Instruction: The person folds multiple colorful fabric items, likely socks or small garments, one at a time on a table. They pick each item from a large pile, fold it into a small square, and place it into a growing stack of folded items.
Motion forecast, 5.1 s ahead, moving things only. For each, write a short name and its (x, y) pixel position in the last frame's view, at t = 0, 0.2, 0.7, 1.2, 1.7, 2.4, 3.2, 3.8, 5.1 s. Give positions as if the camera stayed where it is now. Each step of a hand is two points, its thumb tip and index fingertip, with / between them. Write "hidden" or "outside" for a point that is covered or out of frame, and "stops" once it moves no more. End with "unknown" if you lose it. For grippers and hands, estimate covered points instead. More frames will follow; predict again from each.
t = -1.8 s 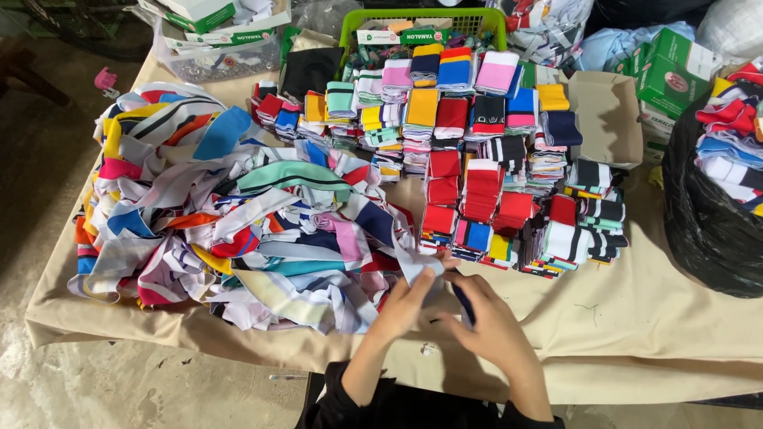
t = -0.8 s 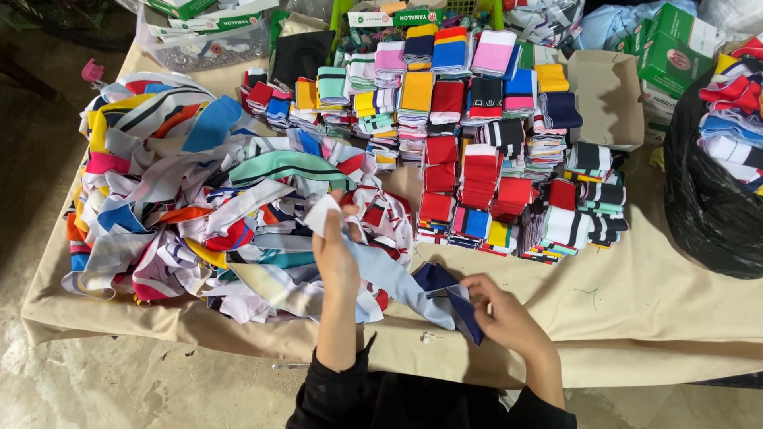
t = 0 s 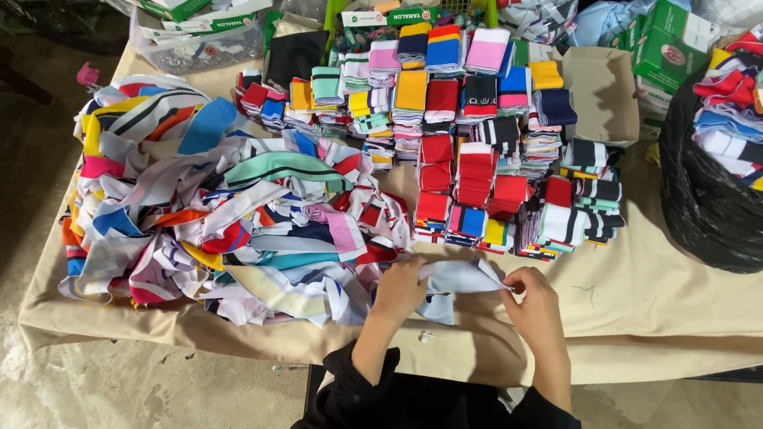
navy and white fabric strip: (453, 280) (451, 284) (449, 284) (449, 275) (449, 268) (454, 276) (445, 270) (474, 260) (462, 276)
left hand: (423, 276)/(426, 271) (414, 277)/(413, 276) (426, 262)/(423, 260) (427, 263)/(422, 266) (423, 254)/(424, 257) (442, 268)/(444, 271) (454, 279)/(448, 258) (467, 248)/(464, 257) (460, 275)/(457, 276)
right hand: (505, 291)/(507, 285) (509, 301)/(517, 287) (493, 277)/(497, 274) (492, 273)/(493, 275) (490, 271)/(490, 282) (499, 276)/(508, 292) (473, 278)/(456, 264) (466, 290)/(463, 267) (472, 281)/(468, 276)

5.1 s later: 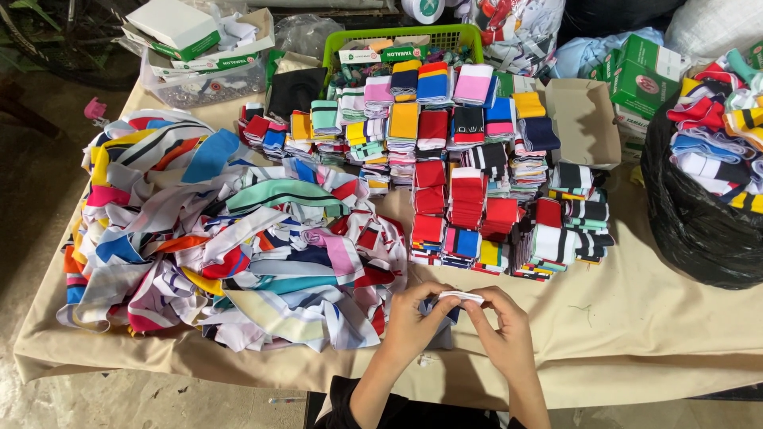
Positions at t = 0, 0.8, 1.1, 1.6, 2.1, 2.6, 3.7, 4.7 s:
left hand: (457, 298)/(454, 298) (448, 288)/(450, 286) (448, 289)/(449, 276) (450, 297)/(441, 293) (445, 298)/(451, 293) (443, 306)/(447, 304) (440, 293)/(441, 291) (445, 279)/(456, 279)
right hand: (468, 303)/(464, 298) (458, 316)/(451, 304) (458, 311)/(453, 310) (463, 301)/(457, 287) (467, 300)/(454, 299) (470, 311)/(464, 295) (465, 303)/(459, 279) (482, 293)/(476, 290)

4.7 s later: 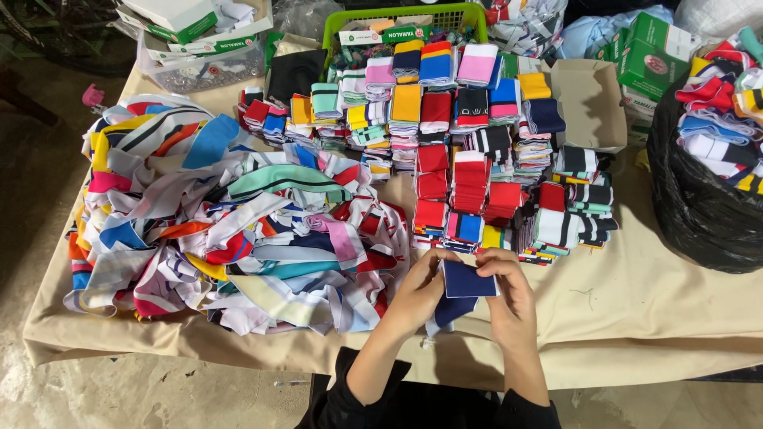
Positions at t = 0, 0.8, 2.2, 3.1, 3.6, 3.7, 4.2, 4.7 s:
navy and white fabric strip: (465, 285) (445, 280) (460, 280) (454, 290) (453, 281) (454, 281) (458, 285) (459, 290)
left hand: (448, 264)/(459, 264) (439, 265)/(443, 260) (456, 263)/(467, 262) (436, 274)/(457, 268) (442, 264)/(448, 251) (444, 264)/(449, 256) (447, 275)/(458, 272) (442, 271)/(454, 266)
right hand: (486, 278)/(480, 275) (481, 279)/(481, 245) (469, 281)/(467, 270) (487, 286)/(458, 282) (472, 285)/(471, 250) (463, 285)/(466, 253) (469, 287)/(463, 269) (485, 281)/(462, 280)

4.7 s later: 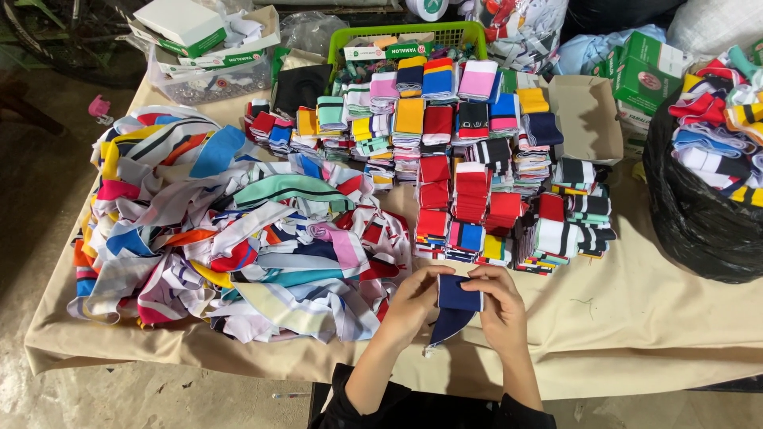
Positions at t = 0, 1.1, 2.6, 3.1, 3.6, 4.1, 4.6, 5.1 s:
navy and white fabric strip: (459, 298) (457, 300) (441, 273) (439, 269) (447, 272) (443, 265) (448, 272) (433, 277)
left hand: (443, 279)/(454, 274) (440, 288)/(451, 277) (419, 249)/(427, 236) (425, 253)/(434, 241) (434, 253)/(444, 242) (433, 256)/(444, 244) (438, 269)/(445, 254) (425, 276)/(428, 250)
right hand: (485, 289)/(462, 288) (482, 303)/(460, 283) (456, 311)/(457, 314) (458, 299)/(466, 285) (448, 296)/(449, 270) (471, 287)/(478, 262) (452, 285)/(462, 249) (445, 294)/(462, 282)

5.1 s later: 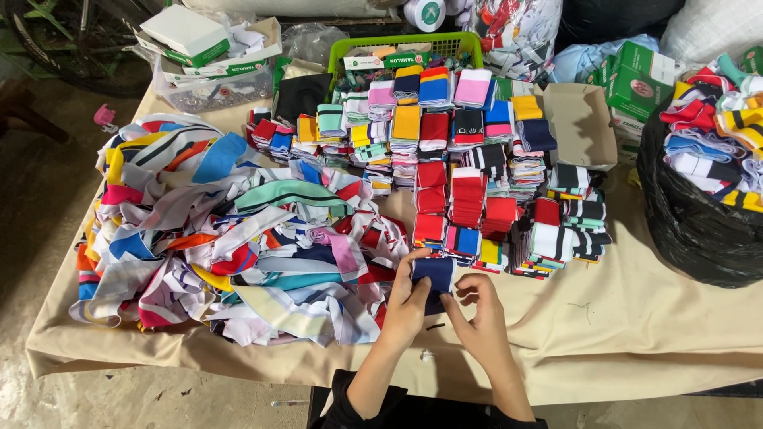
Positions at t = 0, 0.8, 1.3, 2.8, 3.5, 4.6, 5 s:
navy and white fabric strip: (434, 280) (443, 281) (443, 286) (448, 276) (448, 275) (445, 278) (451, 283)
left hand: (426, 280)/(430, 253) (436, 280)/(441, 267) (437, 283)/(441, 276) (439, 284)/(441, 260) (427, 284)/(434, 253) (434, 288)/(432, 256) (438, 290)/(434, 260)
right hand: (446, 298)/(463, 286) (457, 287)/(453, 278) (460, 284)/(459, 276) (451, 296)/(462, 271) (461, 291)/(457, 280) (449, 292)/(461, 263) (454, 288)/(453, 276)

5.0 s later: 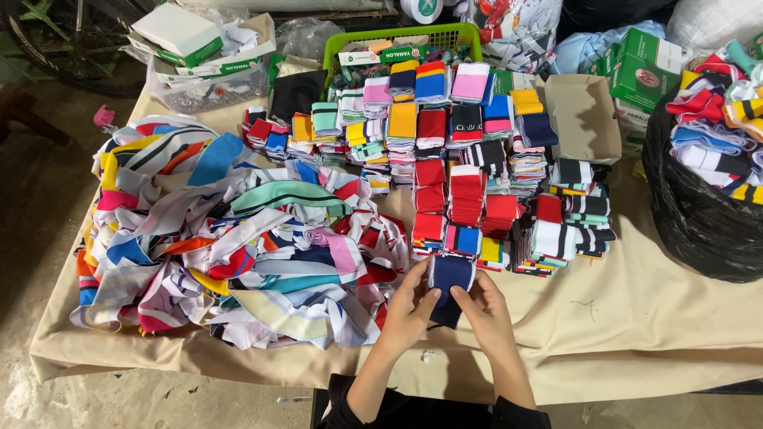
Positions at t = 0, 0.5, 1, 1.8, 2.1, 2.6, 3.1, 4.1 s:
navy and white fabric strip: (451, 281) (444, 299) (439, 291) (440, 285) (441, 288) (444, 297) (437, 286) (540, 252)
left hand: (437, 289)/(432, 258) (417, 275)/(438, 278) (435, 283)/(436, 275) (435, 282)/(436, 270) (438, 286)/(437, 272) (435, 286)/(430, 267) (430, 282)/(432, 265) (515, 275)/(504, 256)
right hand: (454, 286)/(453, 273) (451, 296)/(451, 289) (464, 283)/(453, 266) (450, 295)/(450, 281) (455, 291)/(452, 282) (462, 288)/(451, 280) (451, 292)/(451, 271) (550, 251)/(551, 247)

